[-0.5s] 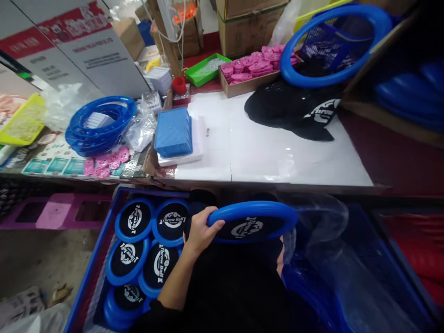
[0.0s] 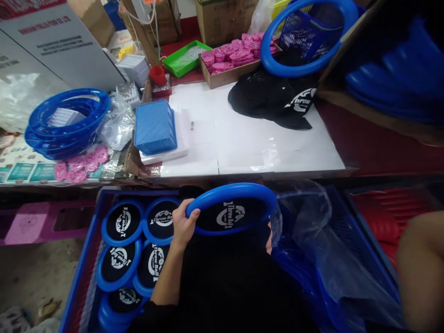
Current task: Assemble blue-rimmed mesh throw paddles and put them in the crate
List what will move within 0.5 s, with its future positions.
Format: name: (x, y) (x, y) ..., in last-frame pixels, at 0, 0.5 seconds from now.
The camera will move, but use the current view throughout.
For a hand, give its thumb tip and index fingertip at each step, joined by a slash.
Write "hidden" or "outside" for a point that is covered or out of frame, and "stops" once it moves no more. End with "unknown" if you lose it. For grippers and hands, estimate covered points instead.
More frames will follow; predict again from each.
blue-rimmed black mesh paddle: (231, 210) (223, 214)
left hand: (198, 208)/(197, 204) (209, 237)/(204, 211)

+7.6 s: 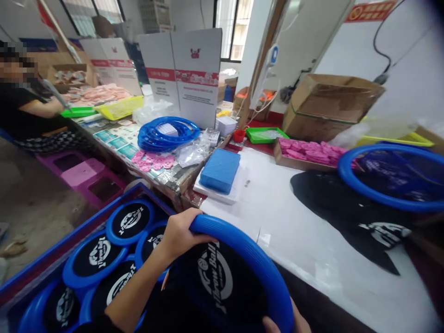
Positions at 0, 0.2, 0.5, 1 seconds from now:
blue-rimmed black mesh paddle: (229, 276) (238, 279) (230, 268) (271, 274)
left hand: (217, 236)/(204, 215) (230, 246)/(215, 225) (237, 230)/(222, 221) (228, 256)/(232, 217)

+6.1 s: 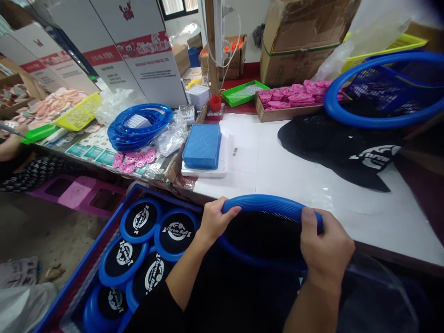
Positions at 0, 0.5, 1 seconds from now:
blue-rimmed black mesh paddle: (269, 231) (264, 228) (283, 234)
left hand: (240, 205)/(229, 213) (241, 199)/(230, 210) (230, 241)/(229, 215)
right hand: (305, 209)/(304, 213) (301, 200)/(298, 207) unknown

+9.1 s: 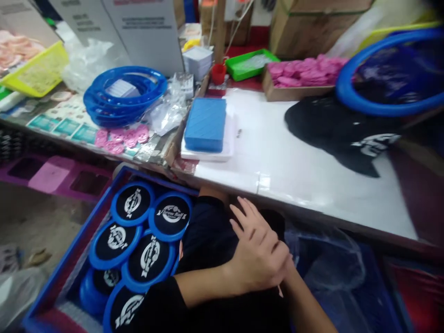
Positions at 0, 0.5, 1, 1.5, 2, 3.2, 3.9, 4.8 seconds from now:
blue plastic ring frame: hidden hidden hidden outside outside outside outside (357, 121)
left hand: (285, 254)/(279, 247) (296, 273)/(303, 270) (284, 254)/(294, 252) (297, 300)/(292, 304) (304, 294)/(291, 291) (303, 286)/(287, 282) (324, 277)/(327, 246) (229, 185)/(221, 169)

